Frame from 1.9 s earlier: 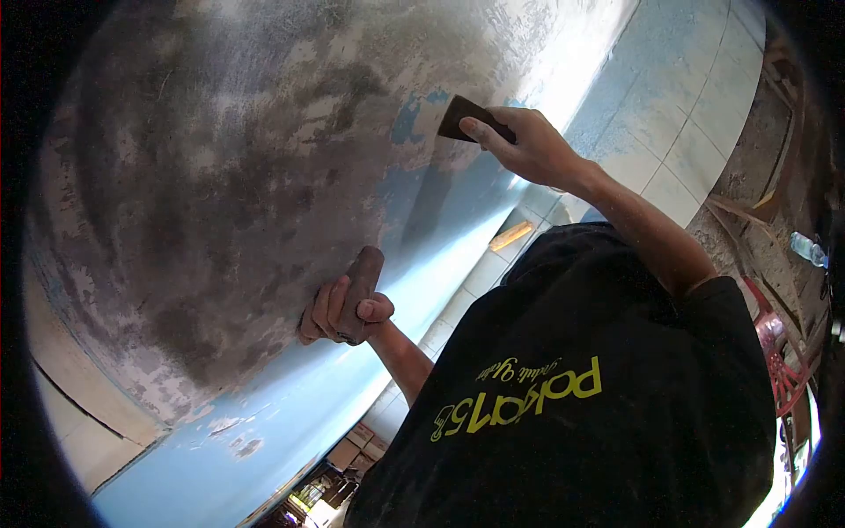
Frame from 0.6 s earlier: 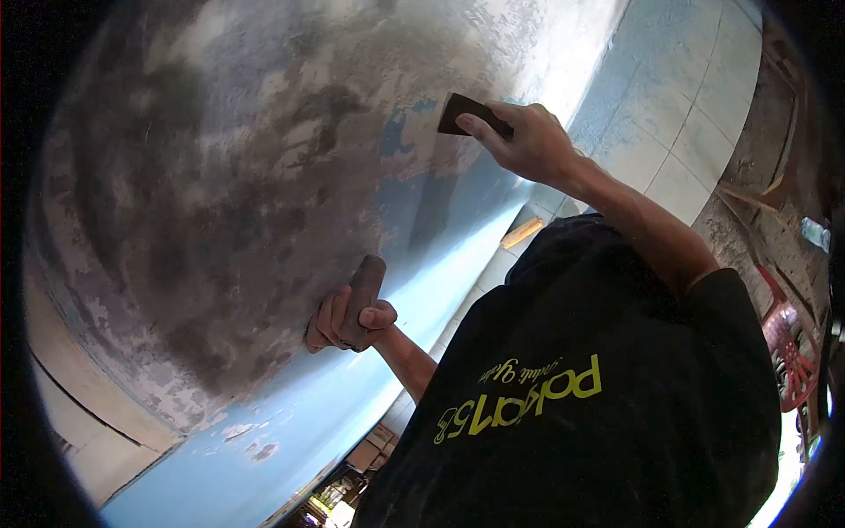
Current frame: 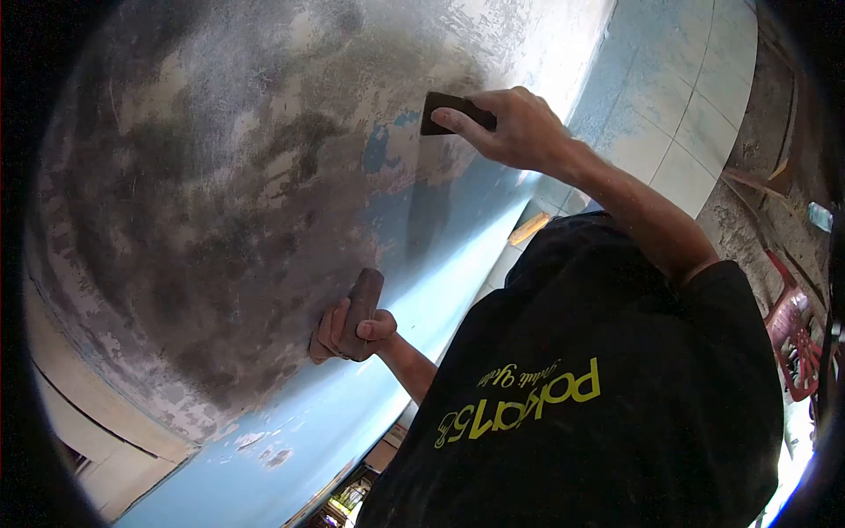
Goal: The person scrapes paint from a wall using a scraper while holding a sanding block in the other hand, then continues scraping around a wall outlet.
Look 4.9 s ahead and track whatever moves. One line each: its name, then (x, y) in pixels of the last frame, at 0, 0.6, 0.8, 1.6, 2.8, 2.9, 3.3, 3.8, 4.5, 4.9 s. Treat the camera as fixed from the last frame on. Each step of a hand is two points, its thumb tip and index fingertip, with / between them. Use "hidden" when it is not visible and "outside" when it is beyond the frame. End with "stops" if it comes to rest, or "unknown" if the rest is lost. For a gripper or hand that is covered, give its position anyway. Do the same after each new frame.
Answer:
metal paint scraper: (459, 114) (451, 120) (453, 113) (449, 108) (437, 120) (439, 113) (435, 118) (417, 111) (674, 169) (472, 155)
brown sandpaper sanding block: (360, 312) (361, 311) (359, 311) (360, 312) (361, 311) (361, 310) (360, 311) (361, 312) (373, 332) (369, 358)
left hand: (358, 327)/(346, 306) (359, 328)/(346, 303) (358, 331)/(343, 305) (355, 330)/(349, 306) (358, 334)/(345, 305) (359, 334)/(346, 304) (359, 332)/(345, 303) (359, 331)/(347, 307) (365, 343)/(359, 319) (361, 370)/(355, 347)
right hand: (444, 127)/(468, 127) (434, 128)/(446, 139) (434, 128)/(458, 121) (429, 124)/(450, 107) (419, 131)/(435, 140) (420, 126)/(443, 126) (417, 132)/(440, 142) (414, 126)/(446, 114) (670, 167)/(681, 173) (463, 159)/(482, 164)

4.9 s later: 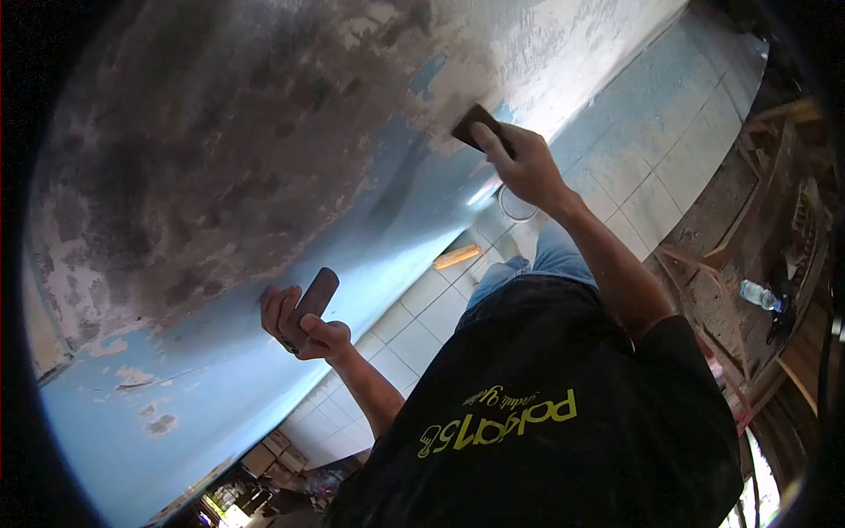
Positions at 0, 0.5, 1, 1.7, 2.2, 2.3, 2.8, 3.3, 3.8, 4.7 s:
metal paint scraper: (485, 132) (459, 116) (457, 114) (453, 115) (455, 104) (450, 109) (452, 102) (457, 95) (462, 56) (461, 99)
brown sandpaper sanding block: (310, 308) (298, 292) (304, 284) (299, 285) (300, 284) (300, 284) (298, 286) (301, 285) (304, 284) (305, 291)
left hand: (299, 318)/(295, 291) (289, 312)/(288, 280) (298, 307)/(292, 273) (293, 315)/(287, 278) (295, 314)/(286, 274) (295, 310)/(285, 273) (293, 315)/(285, 275) (293, 313)/(289, 276) stops
right hand: (481, 129)/(485, 146) (449, 117)/(452, 135) (441, 116)/(454, 136) (436, 113)/(437, 141) (439, 108)/(458, 117) (431, 112)/(437, 132) (434, 106)/(448, 118) (439, 99)/(454, 112) (443, 58)/(447, 83) (451, 99)/(461, 129)

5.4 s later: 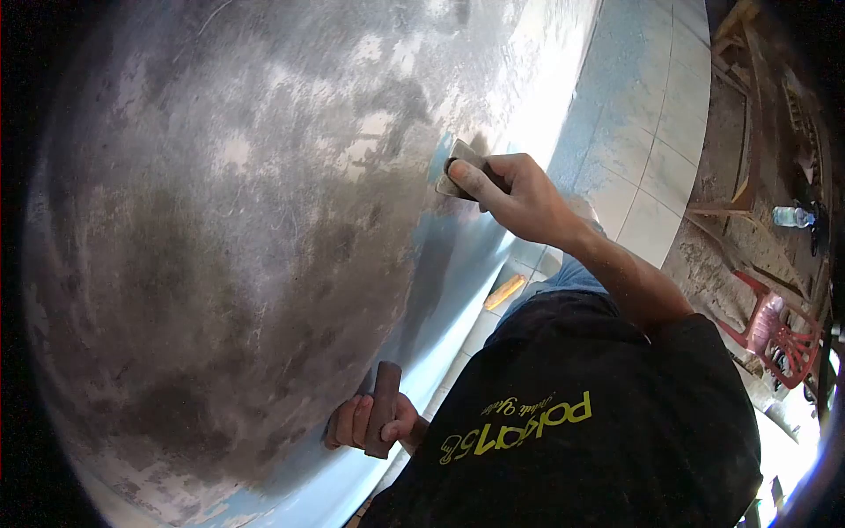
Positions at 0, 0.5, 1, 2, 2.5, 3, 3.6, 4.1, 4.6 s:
metal paint scraper: (470, 172) (477, 158) (471, 168) (424, 156) (586, 160) (481, 152) (476, 144) (476, 139) (471, 150)
left hand: (391, 426)/(381, 388) (392, 432)/(383, 393) (381, 437)/(375, 399) (388, 422)/(371, 392) (383, 424)/(371, 398) (379, 421)/(366, 395) (376, 420)/(363, 392) (374, 420)/(359, 390) (374, 421)/(356, 390)
right hand: (454, 176)/(470, 201) (459, 174)/(489, 182) (452, 175)/(468, 198) (399, 174)/(424, 175) (588, 166)/(590, 171) (479, 161)/(491, 181) (467, 157)/(487, 159) (464, 155)/(482, 148) (456, 165)/(468, 172)

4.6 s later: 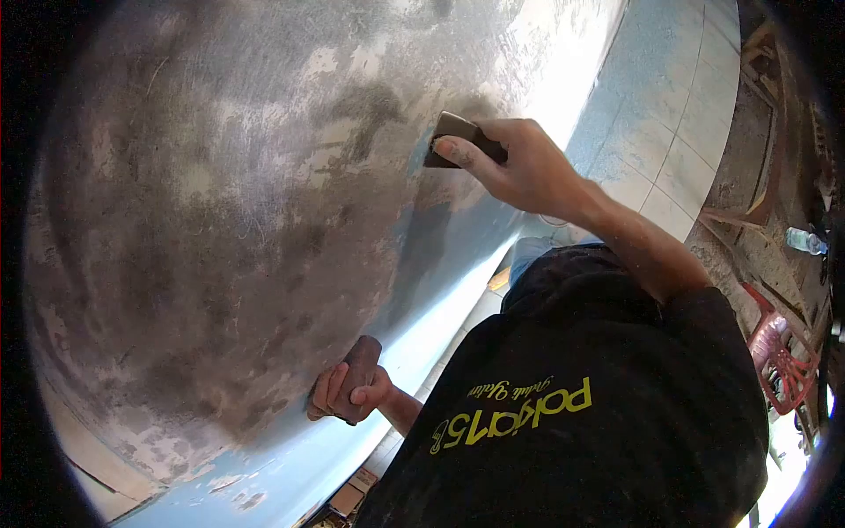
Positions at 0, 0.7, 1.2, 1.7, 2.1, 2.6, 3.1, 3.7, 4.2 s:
metal paint scraper: (465, 140) (461, 145) (462, 132) (453, 149) (455, 133) (540, 152) (450, 167) (445, 173) (449, 162)
right hand: (445, 155)/(462, 161) (441, 161)/(467, 177) (449, 151)/(472, 127) (434, 161)/(453, 181) (440, 153)/(466, 126) (536, 159)/(552, 160) (441, 185)/(456, 183) (428, 189)/(450, 198) (434, 181)/(459, 168)

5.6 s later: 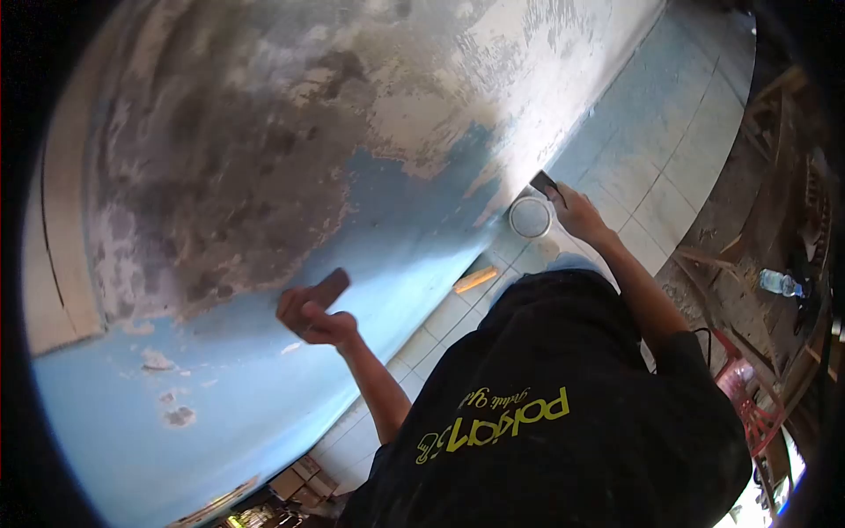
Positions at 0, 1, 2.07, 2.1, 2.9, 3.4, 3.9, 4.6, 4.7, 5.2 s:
metal paint scraper: (551, 190) (643, 253) (429, 169) (430, 167) (403, 172) (429, 169) (426, 169) (425, 170) (426, 171) (381, 185)
brown sandpaper sanding block: (321, 296) (501, 278) (212, 275) (212, 274) (205, 284) (209, 281) (202, 282) (203, 286) (205, 285) (214, 283)
left hand: (303, 307)/(310, 292) (515, 284)/(506, 276) (222, 257)/(195, 266) (223, 257)/(195, 266) (212, 260)/(188, 274) (221, 254)/(182, 277) (211, 253)/(179, 281) (210, 255)/(181, 277) (211, 254)/(180, 276) (219, 254)/(190, 273)
right hand: (551, 191)/(553, 193) (642, 253)/(637, 264) (418, 171)/(440, 182) (420, 171)/(442, 181) (391, 180)/(411, 183) (417, 175)/(437, 181) (413, 176)/(432, 180) (411, 175)/(431, 180) (412, 177)/(425, 179) (371, 196)/(390, 198)

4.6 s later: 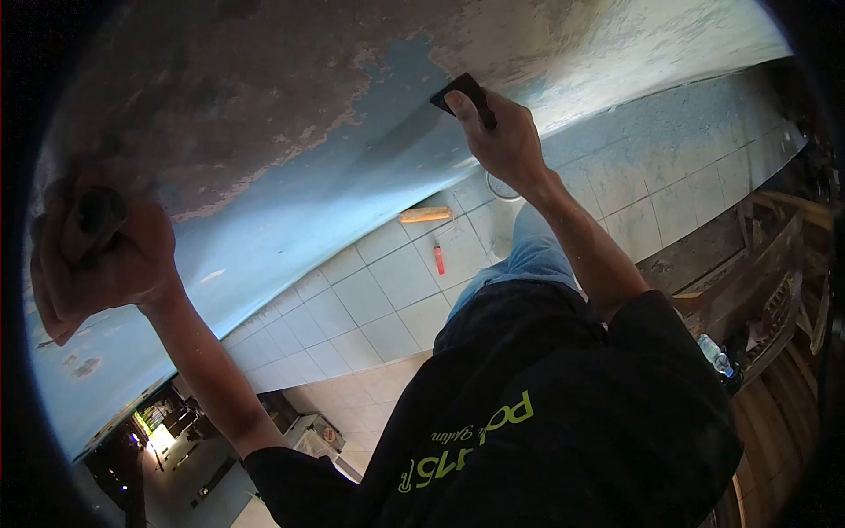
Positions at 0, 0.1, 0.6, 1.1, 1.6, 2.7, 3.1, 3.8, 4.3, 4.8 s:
metal paint scraper: (469, 102) (467, 102) (409, 99) (458, 123) (452, 124) (441, 119) (436, 122) (581, 204) (614, 241) (509, 162)
brown sandpaper sanding block: (94, 222) (95, 223) (107, 220) (105, 208) (92, 229) (89, 242) (96, 229) (108, 224) (497, 145) (323, 247)
left hand: (111, 164)/(63, 211) (111, 162)/(61, 211) (121, 164)/(73, 205) (123, 162)/(64, 207) (101, 159)/(59, 204) (89, 181)/(54, 235) (98, 166)/(56, 219) (135, 183)/(81, 196) (497, 154)/(516, 135) (341, 244)/(319, 229)
right hand: (451, 101)/(466, 115) (450, 103)/(456, 110) (392, 111)/(411, 120) (450, 122)/(451, 139) (440, 117)/(445, 138) (428, 119)/(444, 136) (421, 120)/(429, 145) (575, 198)/(571, 199) (612, 245)/(610, 239) (525, 185)/(513, 191)

